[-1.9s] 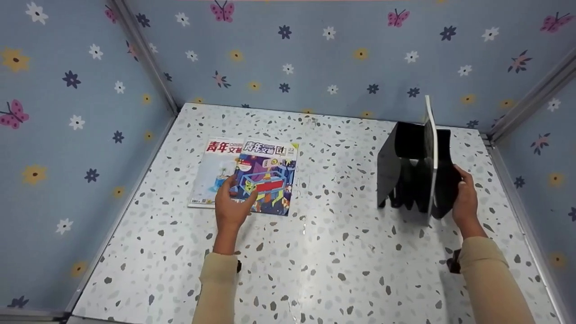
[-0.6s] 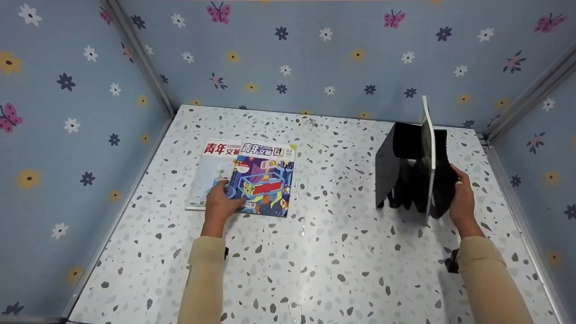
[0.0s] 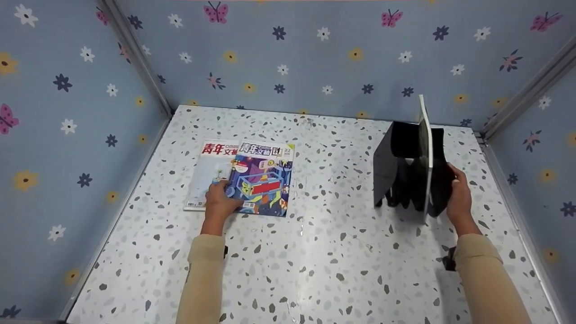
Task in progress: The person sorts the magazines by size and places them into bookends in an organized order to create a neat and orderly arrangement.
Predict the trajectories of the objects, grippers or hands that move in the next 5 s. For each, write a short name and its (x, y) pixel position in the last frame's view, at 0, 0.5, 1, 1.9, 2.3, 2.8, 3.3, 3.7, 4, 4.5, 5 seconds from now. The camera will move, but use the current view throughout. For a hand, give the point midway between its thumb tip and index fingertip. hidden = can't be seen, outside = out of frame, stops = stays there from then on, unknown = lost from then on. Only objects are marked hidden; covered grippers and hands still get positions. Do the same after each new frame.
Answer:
purple illustrated magazine: (261, 179) (262, 178) (262, 180) (266, 185) (266, 187) (267, 190) (269, 187) (270, 183) (276, 176) (290, 166) (322, 157)
left hand: (230, 187) (229, 181) (230, 178) (232, 179) (231, 174) (231, 175) (236, 168) (240, 166) (249, 161) (268, 154) (300, 147)

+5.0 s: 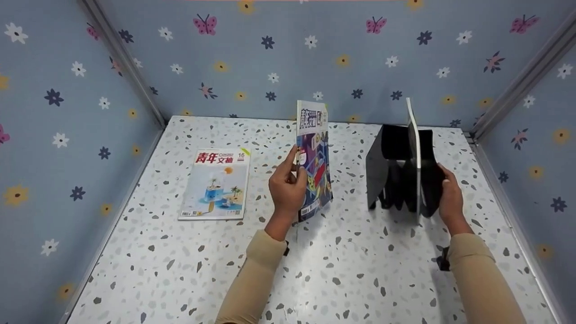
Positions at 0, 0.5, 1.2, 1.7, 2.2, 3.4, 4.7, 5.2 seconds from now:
purple illustrated magazine: (313, 162) (336, 151) (359, 130) (383, 123) (396, 118) (411, 136) (407, 159) (400, 164)
left hand: (291, 152) (315, 140) (341, 126) (368, 129) (381, 130) (404, 141) (395, 169) (392, 170)

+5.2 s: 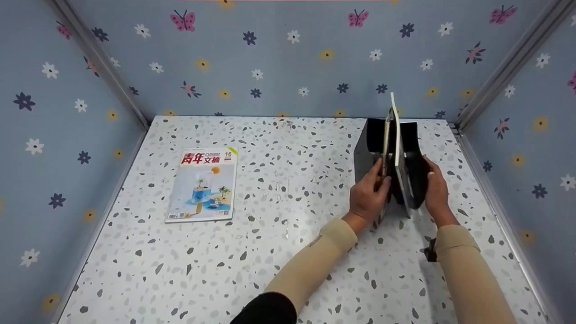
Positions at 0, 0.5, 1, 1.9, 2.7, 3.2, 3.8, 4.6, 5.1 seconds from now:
purple illustrated magazine: (386, 158) (384, 163) (385, 163) (389, 146) (388, 148) (386, 151) stops
left hand: (378, 165) (376, 169) (378, 168) (384, 161) (384, 164) (383, 164) (380, 165) (347, 171) (313, 168)

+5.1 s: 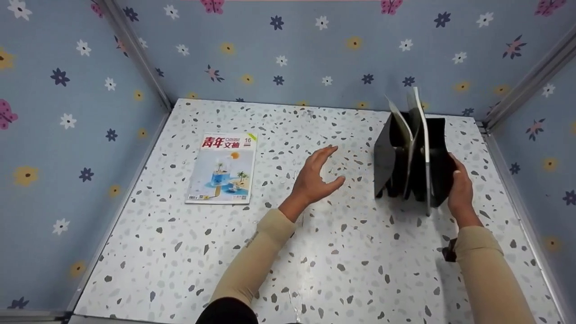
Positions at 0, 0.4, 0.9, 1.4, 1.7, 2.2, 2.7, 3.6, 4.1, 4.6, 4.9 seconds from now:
left hand: (334, 158) (312, 156) (276, 167) (232, 170) (213, 170) (189, 177) (189, 180) (194, 177) (191, 170) (190, 167) (192, 165)

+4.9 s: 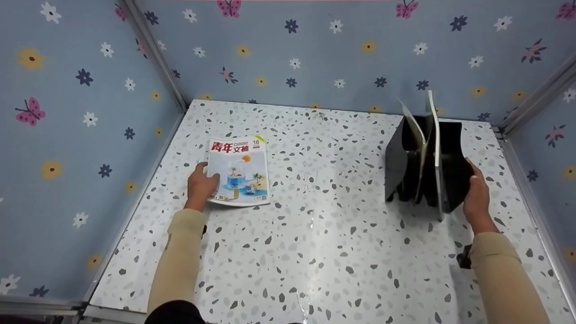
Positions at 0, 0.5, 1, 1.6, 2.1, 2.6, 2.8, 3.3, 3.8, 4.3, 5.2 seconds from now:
white magazine with red title: (238, 171) (239, 174) (240, 175) (245, 167) (262, 150) (295, 141) (308, 142) (336, 146) (355, 128) (381, 108) (403, 111)
left hand: (205, 164) (206, 164) (206, 161) (215, 149) (240, 139) (272, 134) (285, 136) (313, 140) (335, 120) (361, 106) (395, 107)

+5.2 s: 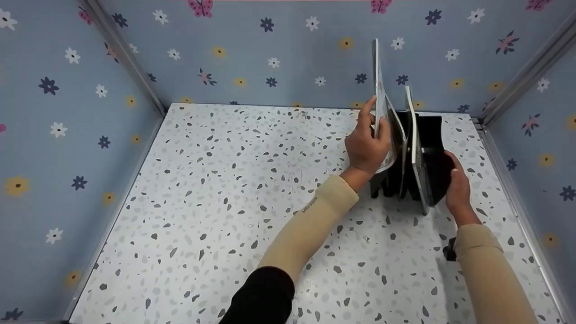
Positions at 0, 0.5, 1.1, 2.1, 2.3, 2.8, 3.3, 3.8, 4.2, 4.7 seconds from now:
white magazine with red title: (380, 108) (381, 124) (378, 138) (375, 146) (374, 148) (377, 149) (382, 152) (382, 134) (384, 137) (386, 139)
left hand: (372, 105) (376, 124) (372, 140) (371, 147) (368, 146) (371, 144) (372, 146) (375, 139) (372, 149) (377, 152)

